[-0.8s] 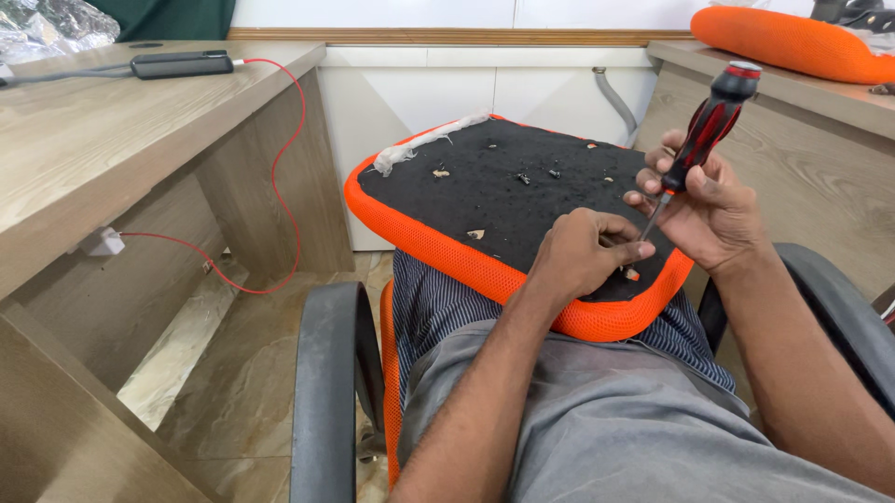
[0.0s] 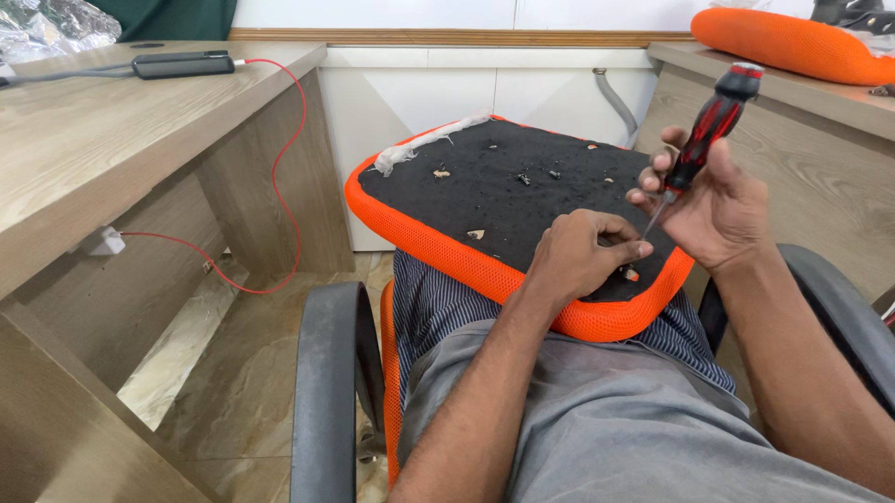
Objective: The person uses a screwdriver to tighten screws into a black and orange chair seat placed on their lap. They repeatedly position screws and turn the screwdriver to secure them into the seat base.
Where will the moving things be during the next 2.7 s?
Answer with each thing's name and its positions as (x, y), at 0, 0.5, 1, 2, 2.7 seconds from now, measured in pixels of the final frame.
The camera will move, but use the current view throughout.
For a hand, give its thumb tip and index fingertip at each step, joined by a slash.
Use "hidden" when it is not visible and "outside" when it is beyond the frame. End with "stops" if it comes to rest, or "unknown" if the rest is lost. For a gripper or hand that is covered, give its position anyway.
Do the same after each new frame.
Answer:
red and black screwdriver: (701, 144) (690, 141) (696, 143) (666, 143) (672, 145)
right hand: (729, 144)/(674, 146) (691, 150)/(671, 143) (722, 137)/(686, 146) (691, 147)/(651, 132) (692, 154)/(659, 141)

